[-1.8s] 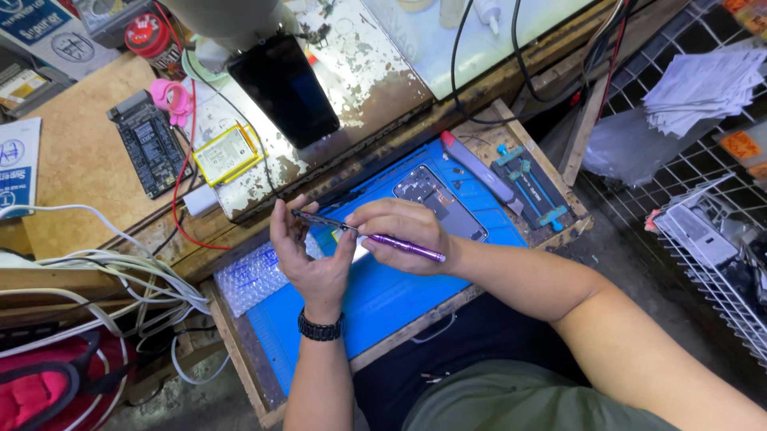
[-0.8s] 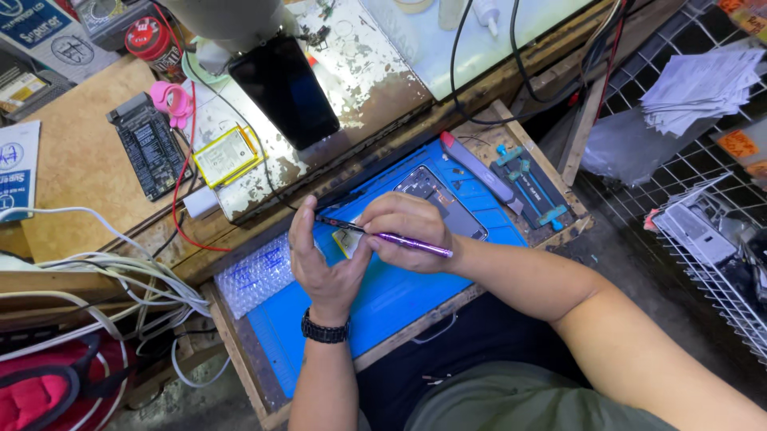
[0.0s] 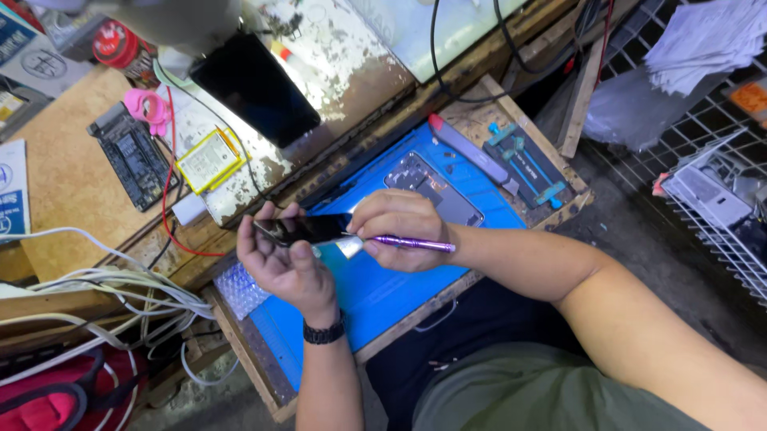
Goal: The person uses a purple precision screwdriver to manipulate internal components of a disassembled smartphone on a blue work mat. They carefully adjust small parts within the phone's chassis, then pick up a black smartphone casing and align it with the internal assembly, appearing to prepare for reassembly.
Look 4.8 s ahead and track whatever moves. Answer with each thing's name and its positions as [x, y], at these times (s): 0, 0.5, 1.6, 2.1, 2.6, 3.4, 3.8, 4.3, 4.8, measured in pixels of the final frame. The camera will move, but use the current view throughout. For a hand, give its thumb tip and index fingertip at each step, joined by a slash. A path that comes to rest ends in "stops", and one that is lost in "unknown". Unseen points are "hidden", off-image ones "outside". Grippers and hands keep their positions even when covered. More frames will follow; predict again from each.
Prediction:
purple precision screwdriver: [407, 242] [383, 247] [384, 242] [394, 262] [394, 256] [389, 257] [387, 255] [391, 254] [419, 161]
black smartphone screen and frame assembly: [304, 227] [291, 230] [270, 244] [283, 247] [284, 246] [281, 251] [278, 249] [290, 247] [346, 200]
left hand: [303, 244]/[247, 219] [251, 244]/[240, 221] [204, 267]/[228, 236] [218, 267]/[248, 235] [224, 264]/[253, 238] [223, 267]/[256, 242] [220, 262]/[256, 239] [234, 255]/[273, 231] [295, 228]/[327, 206]
right hand: [364, 243]/[364, 237] [350, 253]/[346, 243] [352, 248]/[348, 240] [356, 272]/[351, 259] [359, 263]/[352, 250] [356, 266]/[349, 250] [356, 261]/[349, 248] [353, 257]/[344, 237] [384, 166]/[376, 153]

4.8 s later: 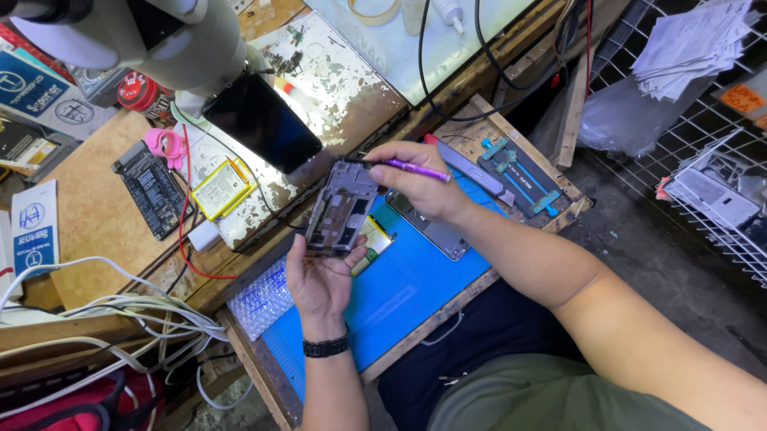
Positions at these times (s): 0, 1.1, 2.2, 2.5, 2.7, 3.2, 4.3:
purple precision screwdriver: [407, 166] [401, 162] [375, 206] [373, 211] [372, 220] [374, 214] [384, 207]
black smartphone screen and frame assembly: [342, 208] [355, 240] [327, 240] [322, 239] [320, 242] [322, 242] [331, 247]
left hand: [296, 237]/[325, 215] [357, 233]/[348, 216] [324, 236]/[311, 221] [319, 235]/[307, 220] [315, 235]/[304, 221] [316, 237]/[305, 221] [328, 240]/[315, 220]
right hand: [375, 173]/[366, 162] [370, 166]/[358, 156] [355, 229]/[344, 217] [351, 231]/[340, 215] [348, 233]/[339, 215] [350, 233]/[338, 217] [352, 219]/[342, 201]

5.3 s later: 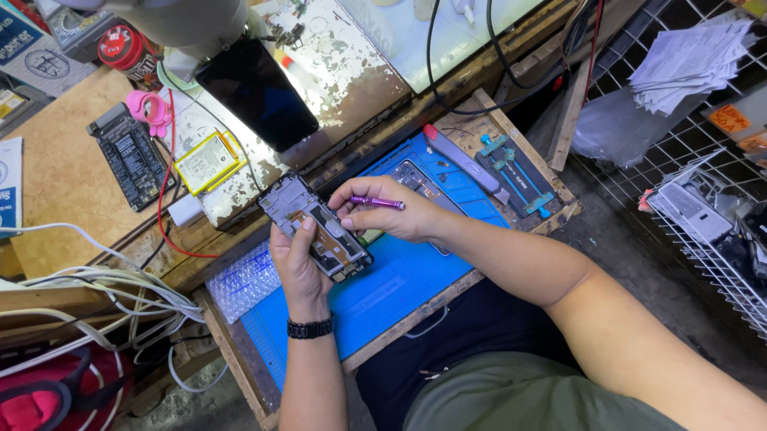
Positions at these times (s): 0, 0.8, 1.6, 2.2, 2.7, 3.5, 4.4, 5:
purple precision screwdriver: [369, 201] [364, 206] [361, 215] [369, 213] [369, 217] [378, 208] [385, 203] [394, 209]
black smartphone screen and frame assembly: [315, 227] [312, 228] [294, 228] [309, 231] [312, 233] [322, 236] [330, 235] [337, 227]
left hand: [307, 220]/[299, 201] [304, 219]/[297, 204] [286, 220]/[278, 207] [309, 224]/[294, 208] [314, 224]/[298, 212] [324, 228]/[309, 212] [328, 227]/[317, 210] [344, 229]/[337, 218]
right hand: [345, 223]/[333, 209] [343, 232]/[327, 212] [344, 244]/[325, 224] [343, 224]/[336, 222] [344, 222]/[340, 220] [351, 206]/[338, 197] [356, 205]/[348, 190] [360, 212]/[352, 197]

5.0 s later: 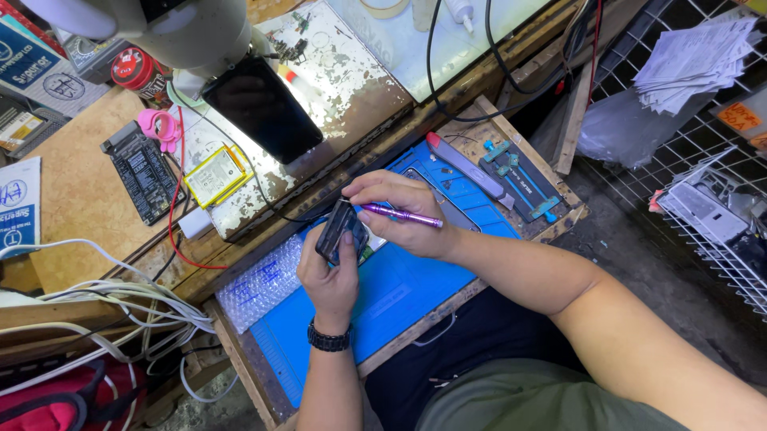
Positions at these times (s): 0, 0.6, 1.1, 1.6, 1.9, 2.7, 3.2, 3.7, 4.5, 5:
purple precision screwdriver: [395, 213] [392, 239] [388, 255] [395, 231] [393, 217] [397, 219] [397, 215] [393, 227] [392, 248] [393, 239]
right hand: [362, 217]/[354, 203] [356, 242]/[351, 227] [353, 261]/[348, 243] [358, 232]/[355, 218] [361, 220]/[356, 205] [365, 219]/[359, 208] [364, 220]/[357, 207] [362, 228]/[355, 215] [356, 259]/[349, 244] [360, 246]/[352, 233]

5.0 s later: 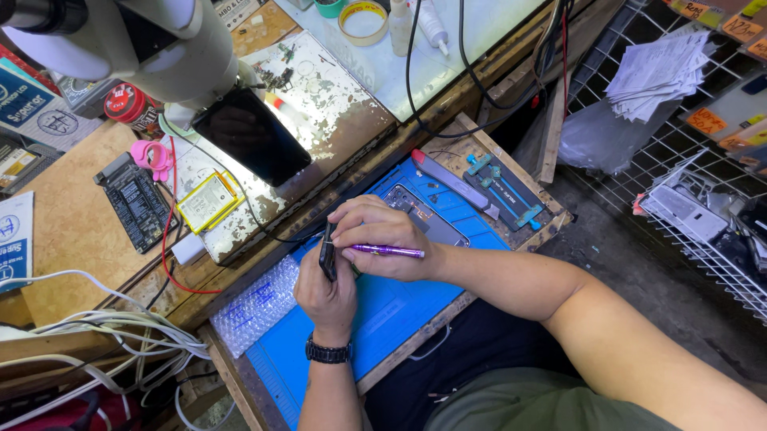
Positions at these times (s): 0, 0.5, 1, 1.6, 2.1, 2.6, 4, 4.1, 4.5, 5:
purple precision screwdriver: [380, 249] [381, 237] [384, 223] [384, 203] [387, 205] [348, 212] [352, 215] [352, 216] [385, 187] [365, 229]
left hand: [343, 247]/[334, 238] [342, 248]/[333, 239] [340, 248]/[332, 238] [338, 245]/[333, 235] [313, 241]/[305, 228] [315, 240]/[304, 224] [357, 253]/[297, 216] [353, 252]/[302, 215] [288, 265]/[337, 218] [282, 254]/[335, 225]
right hand: [348, 257]/[340, 245] [349, 241]/[342, 230] [352, 227]/[343, 218] [352, 210]/[343, 208] [359, 212]/[346, 209] [334, 227]/[330, 220] [332, 241]/[327, 231] [332, 240]/[325, 234] [381, 172]/[348, 199] [352, 231]/[333, 215]

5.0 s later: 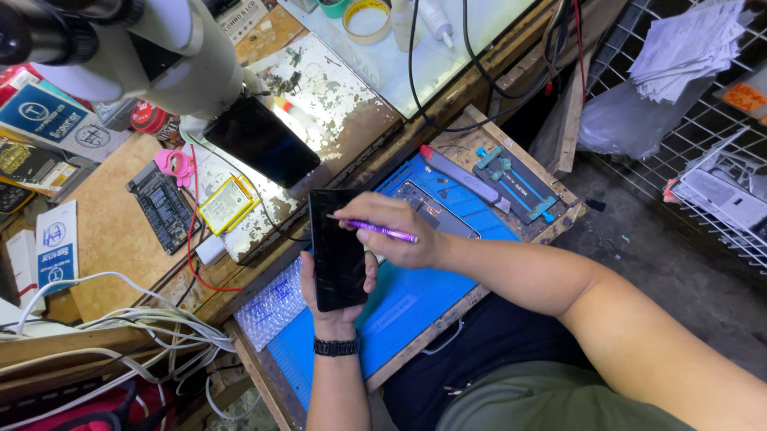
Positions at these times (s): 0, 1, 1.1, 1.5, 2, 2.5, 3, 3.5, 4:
purple precision screwdriver: [374, 229] [376, 204] [376, 198] [381, 189] [367, 198] [369, 196] [382, 181] [387, 194] [379, 202]
black smartphone screen and frame assembly: [338, 249] [362, 250] [365, 247] [364, 239] [353, 243] [348, 235] [346, 237] [328, 252] [344, 254]
left hand: [298, 254]/[348, 225] [376, 263]/[343, 218] [379, 263]/[347, 216] [378, 260]/[354, 215] [366, 254]/[338, 216] [373, 250]/[328, 219] [352, 255]/[336, 216] [293, 259]/[325, 218] [308, 258]/[346, 225]
right hand: [361, 231]/[342, 216] [354, 229]/[345, 182] [356, 224]/[348, 178] [361, 205]/[352, 168] [353, 232]/[342, 174] [356, 226]/[344, 169] [362, 208]/[361, 153] [368, 198]/[357, 175] [358, 220]/[349, 178]

